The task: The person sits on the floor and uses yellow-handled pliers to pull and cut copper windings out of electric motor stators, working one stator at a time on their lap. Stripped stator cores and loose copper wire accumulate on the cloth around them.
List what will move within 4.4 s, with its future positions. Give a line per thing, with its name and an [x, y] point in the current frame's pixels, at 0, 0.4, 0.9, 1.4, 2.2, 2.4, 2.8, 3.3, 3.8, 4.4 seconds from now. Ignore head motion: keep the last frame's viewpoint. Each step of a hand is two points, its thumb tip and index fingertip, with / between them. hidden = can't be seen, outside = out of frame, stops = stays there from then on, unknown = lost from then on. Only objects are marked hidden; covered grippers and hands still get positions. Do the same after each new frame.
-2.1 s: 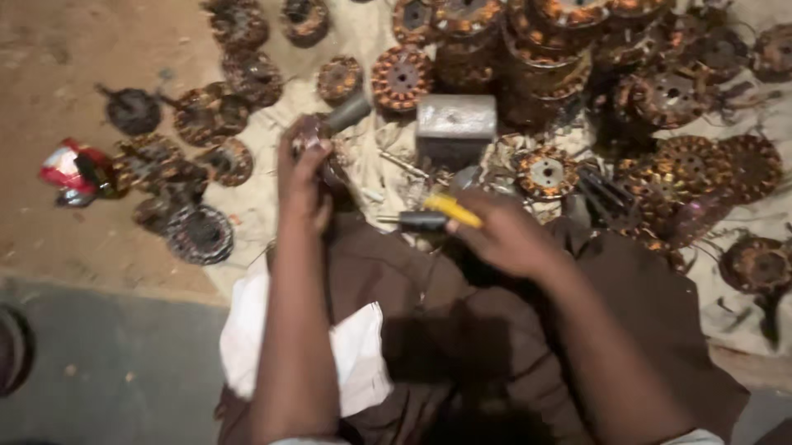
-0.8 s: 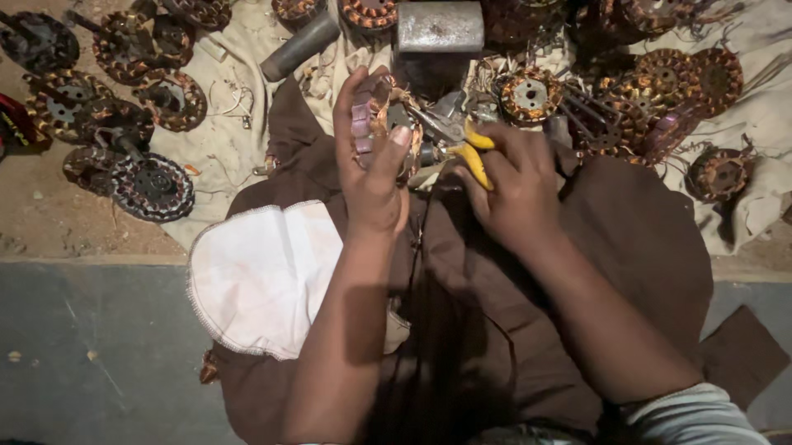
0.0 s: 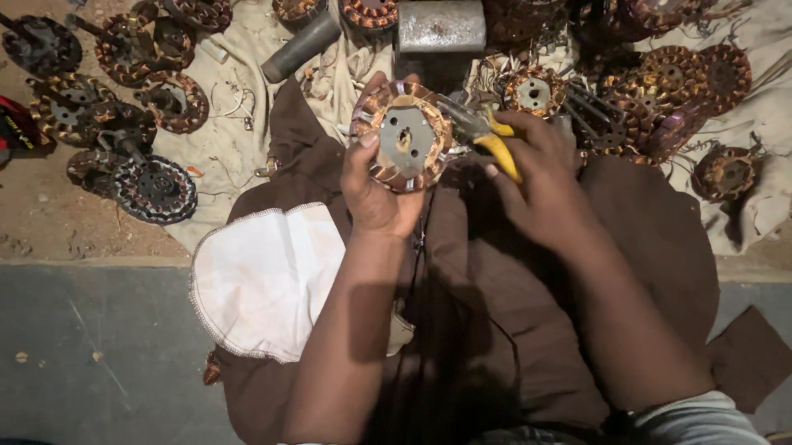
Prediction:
copper-wound motor stator: [402, 137] [393, 139] [388, 137] [402, 132] [398, 145] [393, 153] [393, 145] [388, 146] [386, 139] [375, 138]
yellow-handled pliers: [483, 133] [483, 138] [464, 142] [467, 122] [462, 142] [463, 148] [462, 134] [449, 145] [458, 163] [464, 139]
left hand: [372, 137]/[381, 75] [371, 144]/[363, 82] [379, 132]/[364, 76] [384, 144]/[362, 72] [366, 116]/[383, 79] [373, 128]/[386, 87] [374, 124]/[387, 78] [355, 125]/[372, 86] [340, 135]/[378, 74] [299, 133]/[352, 76]
right hand: [493, 174]/[494, 142] [504, 182]/[492, 144] [462, 169]/[474, 152] [486, 160]/[478, 131] [459, 166]/[470, 148] [467, 174]/[475, 164] [480, 167]/[475, 133] [452, 168]/[464, 152] [496, 173]/[492, 210] [463, 175]/[454, 172]

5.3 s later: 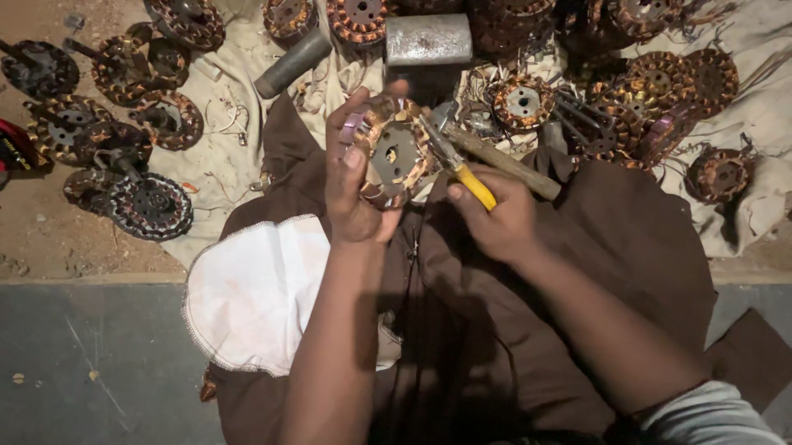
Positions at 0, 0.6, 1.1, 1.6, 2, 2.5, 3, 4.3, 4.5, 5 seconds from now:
copper-wound motor stator: [390, 153] [396, 146] [401, 159] [484, 209] [416, 150] [395, 146] [391, 147] [398, 151] stops
yellow-handled pliers: [458, 169] [456, 152] [458, 182] [482, 160] [505, 140] [467, 132] [458, 154] [458, 129] [465, 143] [457, 130]
left hand: [358, 154]/[364, 93] [397, 153]/[374, 94] [354, 157]/[389, 100] [433, 189]/[486, 159] [417, 152]/[402, 111] [327, 151]/[374, 89] [347, 130]/[370, 84] [357, 136]/[370, 80] [364, 136]/[379, 77] [368, 126]/[379, 81]
right hand: [453, 188]/[459, 190] [452, 178]/[452, 158] [486, 174]/[464, 204] [452, 365]/[439, 411] [493, 172]/[490, 147] [489, 174]/[487, 137] [456, 175]/[461, 162] [475, 172]/[477, 138] [461, 168]/[465, 152] [473, 167]/[472, 134]

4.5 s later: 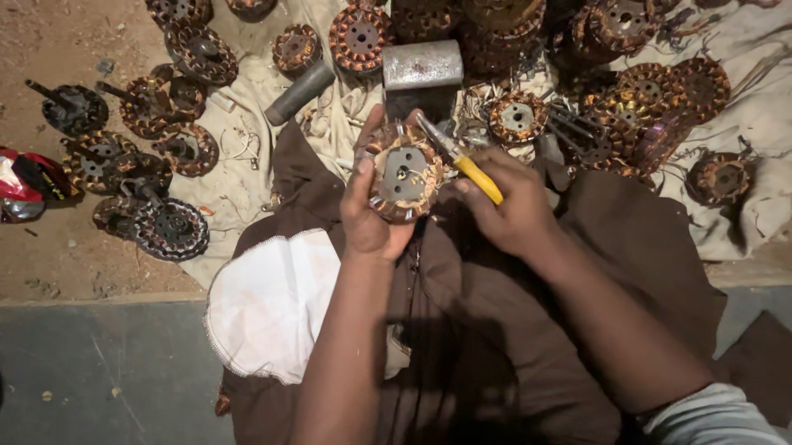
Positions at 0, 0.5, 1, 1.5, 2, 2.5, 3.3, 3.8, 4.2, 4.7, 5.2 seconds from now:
copper-wound motor stator: [402, 173] [401, 170] [404, 178] [384, 167] [384, 163] [394, 168] [393, 176] [392, 173] [396, 173] [402, 175] [395, 171]
yellow-handled pliers: [460, 161] [453, 149] [459, 168] [443, 175] [452, 149] [446, 149] [448, 157] [446, 150] [444, 157] [480, 144] [447, 154]
left hand: [365, 157]/[379, 105] [369, 149]/[378, 108] [385, 153]/[386, 119] [374, 147]/[373, 115] [344, 153]/[373, 112] [348, 145]/[384, 117] [362, 156]/[395, 123] [349, 150]/[381, 130] [358, 150]/[393, 138] [365, 157]/[403, 118] [359, 153]/[382, 122]
right hand: [458, 184]/[461, 169] [470, 183]/[467, 152] [466, 189]/[471, 179] [447, 200]/[449, 181] [466, 187]/[463, 154] [468, 183]/[464, 153] [458, 187]/[465, 159] [472, 187]/[467, 151] [457, 189]/[461, 158] [487, 157]/[466, 176] [458, 191]/[462, 156]

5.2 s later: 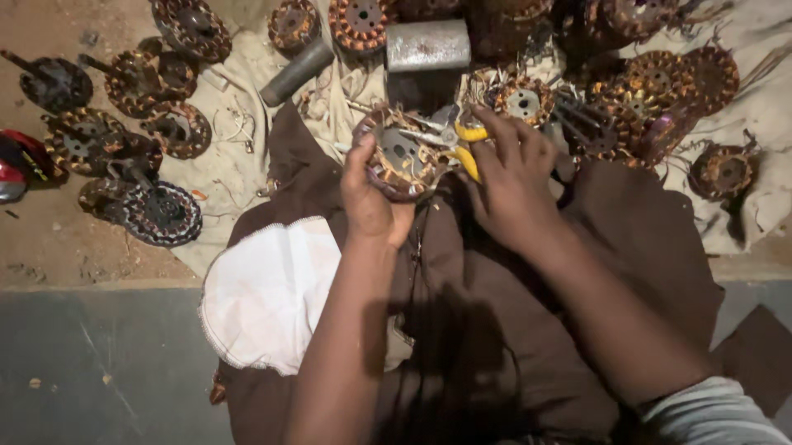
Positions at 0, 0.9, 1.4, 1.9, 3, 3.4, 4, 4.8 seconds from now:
copper-wound motor stator: [401, 156] [404, 160] [406, 160] [405, 164] [388, 152] stops
yellow-handled pliers: [455, 140] [512, 111] [465, 135] [453, 160] [455, 139] [445, 159] [513, 110] [462, 186]
left hand: [365, 137]/[388, 104] [364, 148]/[399, 105] [376, 140]/[401, 105] [377, 139]/[400, 110] [370, 150]/[361, 97] [386, 143]/[362, 101] [365, 150]/[363, 98] [386, 161]/[378, 95]
right hand: [465, 178]/[470, 142] [489, 158]/[477, 163] [493, 167]/[486, 135] [455, 182]/[458, 164] [471, 181]/[472, 146] [449, 192]/[456, 168] [501, 147]/[486, 133] [483, 220]/[470, 214]

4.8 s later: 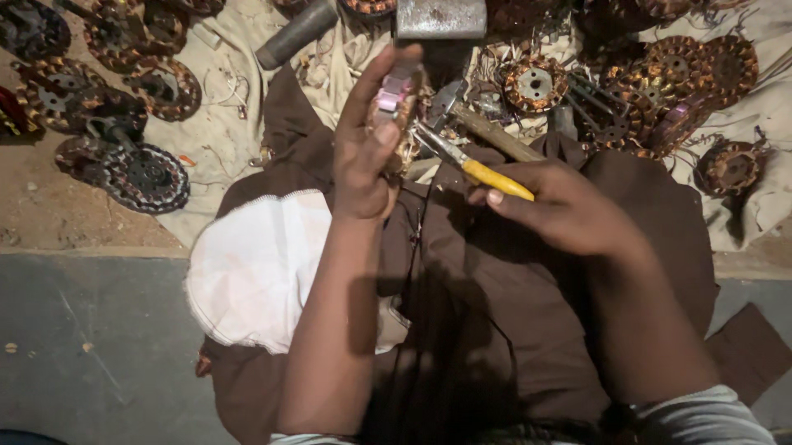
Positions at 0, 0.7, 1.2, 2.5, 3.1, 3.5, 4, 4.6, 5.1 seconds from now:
copper-wound motor stator: [396, 117] [383, 108] [389, 115] [406, 131] [420, 138] [421, 138] [420, 140] [423, 139] [412, 136]
yellow-handled pliers: [470, 166] [457, 142] [445, 153] [462, 115] [479, 123] [475, 118] [474, 114] [514, 98] [470, 116]
left hand: [394, 132]/[389, 59] [326, 99]/[339, 53] [359, 97]/[351, 68] [353, 106]/[390, 65] [383, 109]/[421, 73] [372, 99]/[424, 70] [358, 92]/[423, 73] [356, 91]/[430, 77] [345, 91]/[412, 76]
right hand: [491, 203]/[476, 195] [471, 183]/[465, 150] [460, 193]/[457, 166] [477, 154]/[482, 123] [481, 152]/[466, 153] [487, 162]/[487, 124] [487, 157]/[486, 117] [507, 134]/[511, 107] [485, 160]/[487, 122]

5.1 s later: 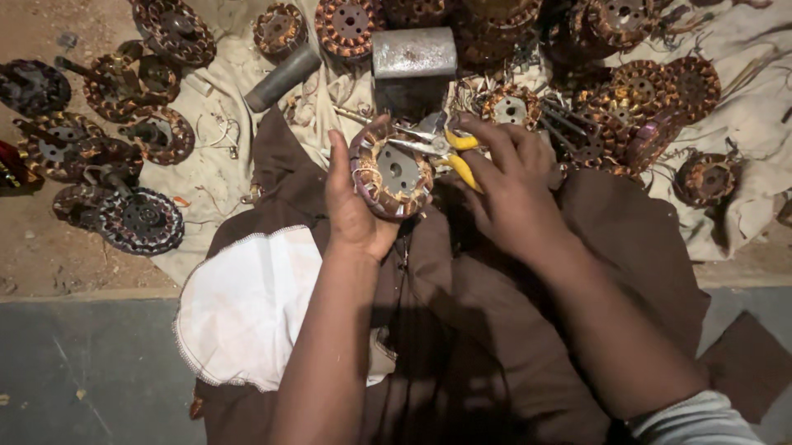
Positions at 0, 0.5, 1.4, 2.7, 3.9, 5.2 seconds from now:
yellow-handled pliers: [445, 148] [437, 174] [445, 147] [447, 147] [460, 143] [452, 148]
left hand: [324, 134]/[388, 116] [351, 138]/[375, 87] [314, 142]/[370, 100] [350, 138]/[394, 110] [376, 141]/[403, 111] [355, 144]/[368, 96]
right hand: [463, 189]/[461, 153] [459, 190]/[435, 204] [456, 181]/[457, 148] [465, 174]/[461, 144] [477, 182]/[471, 142] [467, 185]/[465, 155]

